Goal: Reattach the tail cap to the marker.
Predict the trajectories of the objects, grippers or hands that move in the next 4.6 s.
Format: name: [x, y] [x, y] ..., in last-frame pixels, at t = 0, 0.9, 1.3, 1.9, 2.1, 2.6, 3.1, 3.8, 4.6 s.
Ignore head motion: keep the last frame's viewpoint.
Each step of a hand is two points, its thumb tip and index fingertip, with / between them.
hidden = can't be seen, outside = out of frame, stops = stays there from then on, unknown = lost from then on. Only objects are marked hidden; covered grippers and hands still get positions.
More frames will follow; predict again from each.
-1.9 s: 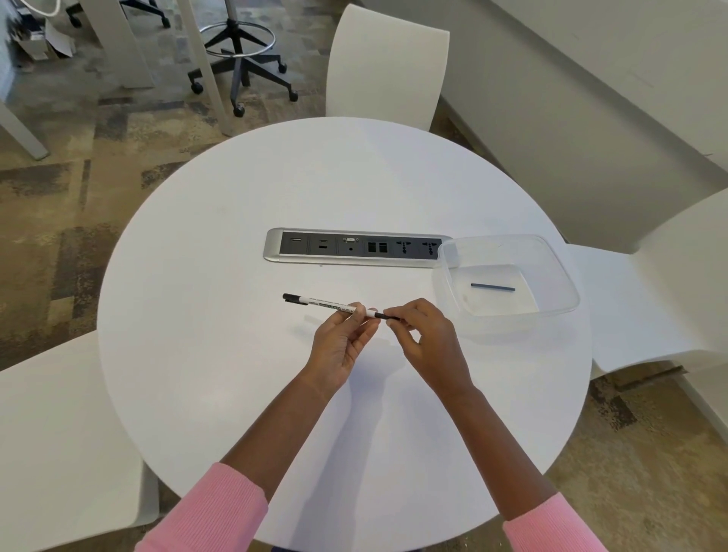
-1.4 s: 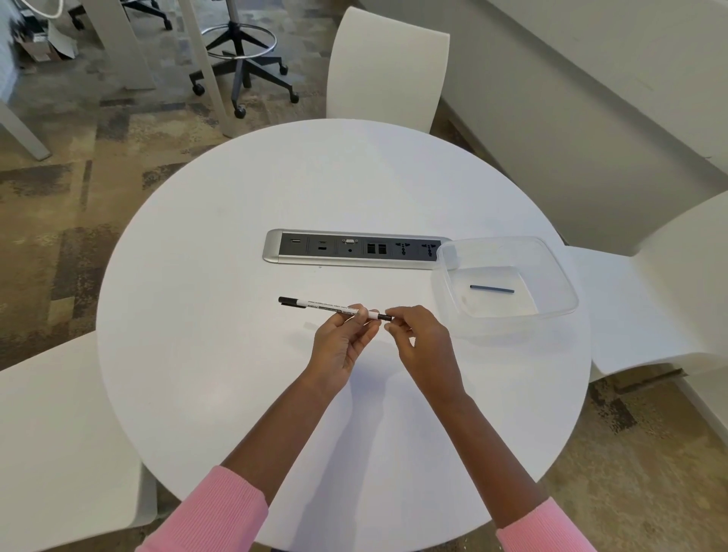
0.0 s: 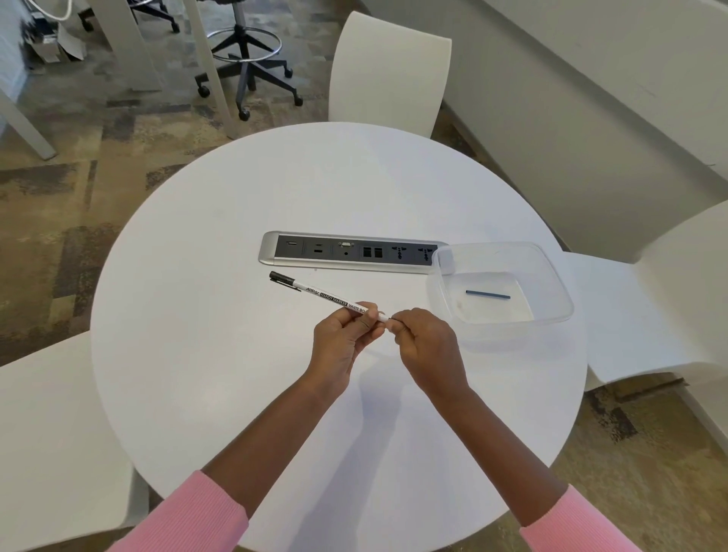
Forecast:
white marker with black lid: [328, 297] [320, 304] [321, 307] [325, 301] [324, 298] [330, 298] [332, 301] [326, 291] [328, 282]
small black tail cap: hidden [390, 313] [389, 316] [391, 324] [391, 319] [399, 315] [397, 328] [395, 310] hidden
right hand: [393, 316]/[393, 328] [391, 315]/[390, 313] [395, 315]/[394, 322] [392, 319]/[403, 336] [393, 306]/[393, 338] [407, 317]/[404, 322] [399, 325]/[405, 341] [394, 311]/[397, 319] [386, 308]/[396, 326]

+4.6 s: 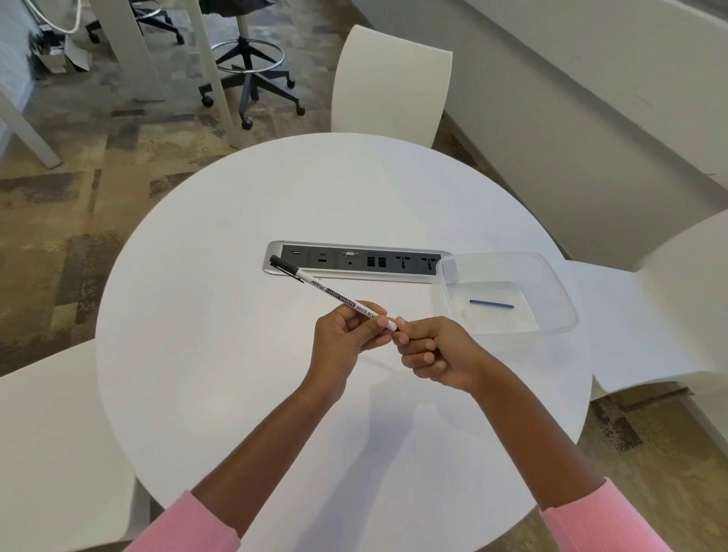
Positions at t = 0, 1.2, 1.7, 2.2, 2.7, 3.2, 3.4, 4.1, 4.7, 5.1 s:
white marker with black lid: [334, 294] [334, 302] [333, 308] [336, 309] [327, 316] [331, 316] [336, 315] [323, 323] [325, 313] [331, 310]
left hand: [385, 320]/[385, 316] [388, 319]/[388, 317] [380, 314]/[384, 314] [387, 332]/[387, 331] [375, 325]/[379, 326] [379, 336]/[381, 336] [383, 345]/[383, 345] [374, 328]/[378, 327] [378, 323]/[381, 325] [380, 324]/[383, 328]
right hand: [393, 319]/[403, 338] [396, 320]/[401, 347] [403, 327]/[405, 329] [397, 341]/[401, 359] [394, 336]/[393, 339] [391, 344]/[391, 366] [388, 350]/[393, 375] [386, 332]/[388, 334] [394, 330]/[391, 352] [395, 320]/[394, 358]

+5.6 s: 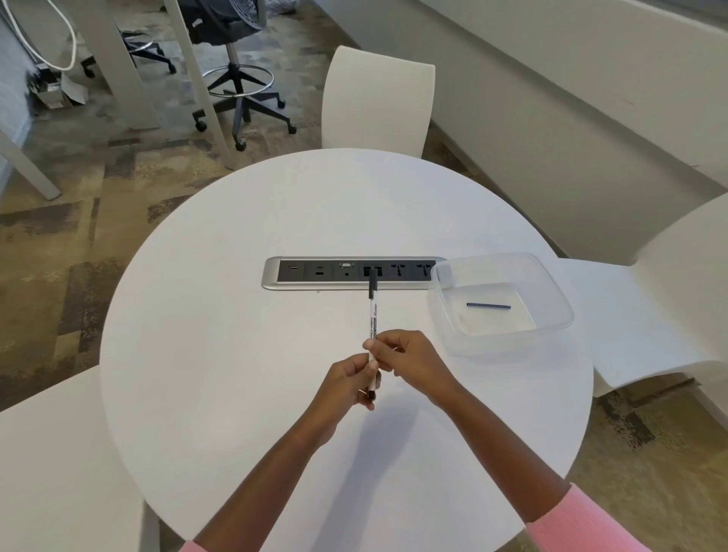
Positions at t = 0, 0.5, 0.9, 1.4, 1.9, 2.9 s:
white marker with black lid: [373, 332] [377, 341] [372, 348] [368, 348] stops
left hand: [377, 360]/[388, 378] [343, 370]/[339, 352] [334, 371]/[318, 338] [330, 371]/[316, 339] [340, 360]/[325, 329] [334, 348]/[316, 318]
right hand: [364, 342]/[367, 360] [371, 348]/[378, 343] [370, 357]/[378, 351] [367, 354]/[375, 347] [397, 350]/[403, 331] [401, 356]/[406, 329]

